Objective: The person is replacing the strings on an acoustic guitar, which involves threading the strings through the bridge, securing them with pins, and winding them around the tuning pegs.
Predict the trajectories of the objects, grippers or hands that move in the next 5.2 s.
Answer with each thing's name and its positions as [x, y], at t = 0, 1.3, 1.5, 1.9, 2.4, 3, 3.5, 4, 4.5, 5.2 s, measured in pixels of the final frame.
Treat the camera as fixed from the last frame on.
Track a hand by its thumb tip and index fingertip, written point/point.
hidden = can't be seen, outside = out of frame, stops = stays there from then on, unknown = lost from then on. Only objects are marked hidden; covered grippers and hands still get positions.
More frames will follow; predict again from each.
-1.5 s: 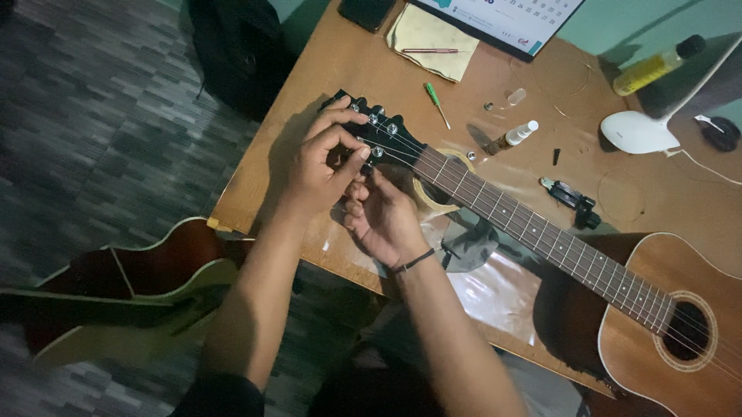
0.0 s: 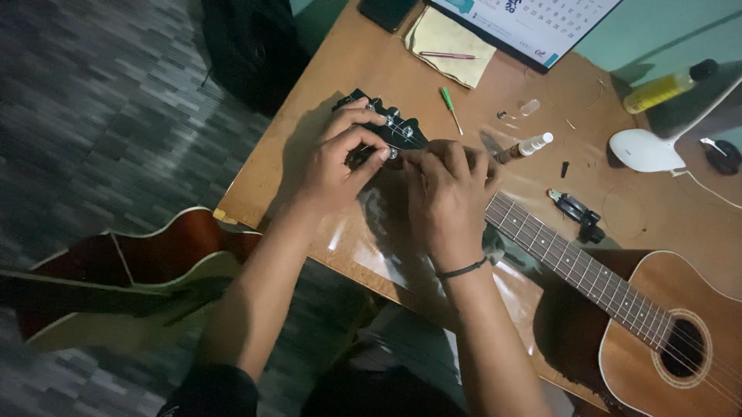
left hand: [388, 151]/[381, 151] [383, 162]/[376, 155] [388, 158]/[379, 158] [389, 163]/[379, 171] [389, 164]/[375, 173] [390, 165]/[379, 169] [381, 162]/[371, 162] [379, 155]/[370, 163] [380, 159]/[375, 161] [377, 160]/[371, 166]
right hand: [406, 165]/[407, 163] [411, 173]/[407, 166] [413, 170]/[412, 163] [412, 166]/[413, 166] [408, 167]/[406, 165] [405, 165]/[406, 163] [379, 182]/[356, 188] [370, 175]/[374, 181] [378, 172]/[364, 175] [377, 167]/[370, 182]

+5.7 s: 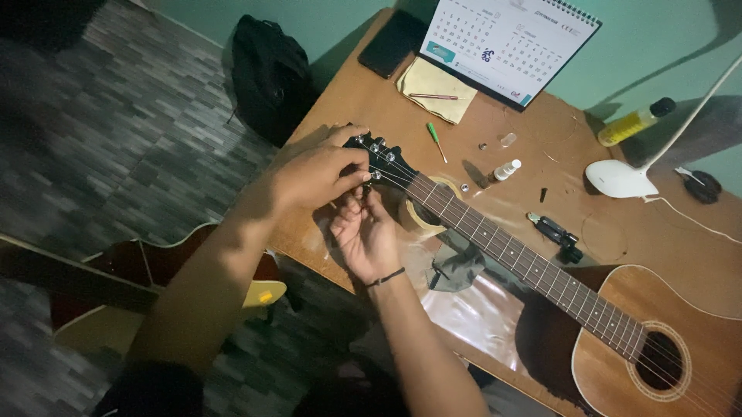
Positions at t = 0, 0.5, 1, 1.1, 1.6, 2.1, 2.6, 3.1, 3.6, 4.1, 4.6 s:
left hand: [362, 174]/[360, 178] [364, 173]/[371, 170] [365, 176]/[358, 178] [367, 177]/[359, 177] [364, 174]/[372, 170] [371, 175]/[372, 177] [368, 174]/[376, 171] [368, 176]/[378, 171] [369, 177]/[380, 170] [370, 181]/[363, 185] [377, 199]/[363, 205]
right hand: [370, 193]/[358, 194] [369, 198]/[351, 190] [369, 193]/[359, 195] [369, 190]/[347, 194] [365, 191]/[353, 198] [371, 195]/[349, 191] [358, 189]/[363, 201] [369, 194]/[354, 195] [369, 194]/[352, 193] [361, 188]/[361, 203] [540, 293]/[559, 272]

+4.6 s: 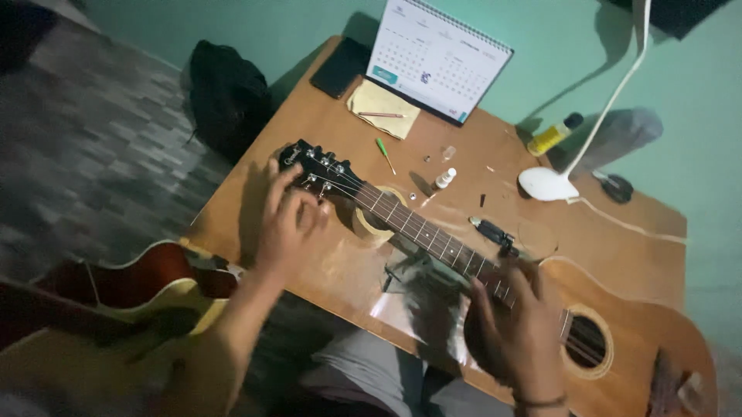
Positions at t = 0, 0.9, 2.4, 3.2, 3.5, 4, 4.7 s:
left hand: [327, 206]/[315, 213] [371, 255]/[361, 254] [354, 208]/[351, 208] [357, 185]/[345, 183] [361, 184]/[354, 180] [349, 165]/[359, 172] [335, 152]/[332, 155]
right hand: [477, 284]/[493, 264] [514, 304]/[523, 293] [458, 253]/[463, 253] [414, 216]/[408, 202] [417, 218]/[410, 203] [406, 215]/[409, 204] [400, 217]/[408, 201]

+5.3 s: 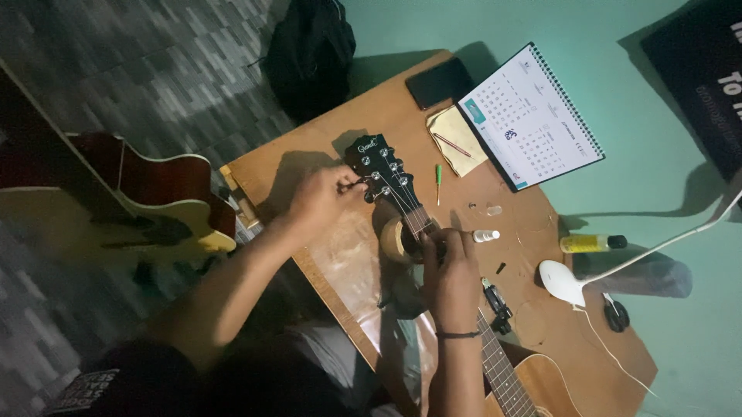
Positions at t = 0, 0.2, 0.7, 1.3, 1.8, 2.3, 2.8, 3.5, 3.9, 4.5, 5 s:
left hand: [361, 190]/[358, 185] [360, 190]/[362, 184] [364, 190]/[357, 190] [366, 184]/[359, 200] [366, 191]/[360, 182] [422, 201]/[408, 190] [406, 198]/[422, 198] [411, 196]/[402, 192] [344, 176]/[336, 171] [357, 187]/[354, 176] [361, 179]/[359, 200]
right hand: [428, 238]/[433, 237] [425, 238]/[432, 238] [429, 237]/[436, 240] [433, 240]/[438, 244] [428, 242]/[438, 243] [444, 246]/[437, 241] [444, 251]/[439, 240] [429, 242]/[435, 244] [423, 246]/[429, 246] [424, 258]/[428, 236] [425, 258]/[426, 233]

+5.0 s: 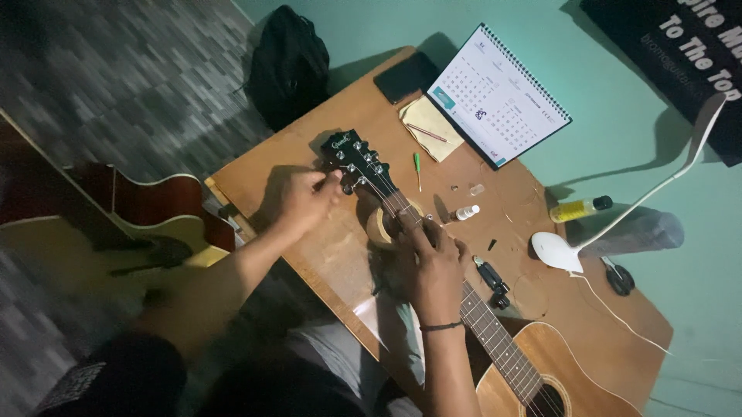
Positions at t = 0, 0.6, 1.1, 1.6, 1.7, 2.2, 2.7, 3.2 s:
left hand: [337, 174]/[338, 194] [333, 175]/[337, 181] [335, 179]/[337, 168] [337, 178]/[336, 176] [334, 176]/[337, 181] [337, 182]/[337, 173] [338, 171]/[341, 182] [339, 178]/[336, 177]
right hand: [406, 239]/[404, 215] [406, 241]/[407, 225] [396, 226]/[389, 199] [392, 223]/[387, 194] [394, 227]/[391, 207] [392, 216]/[397, 187] [396, 219]/[403, 190] [404, 236]/[407, 224]

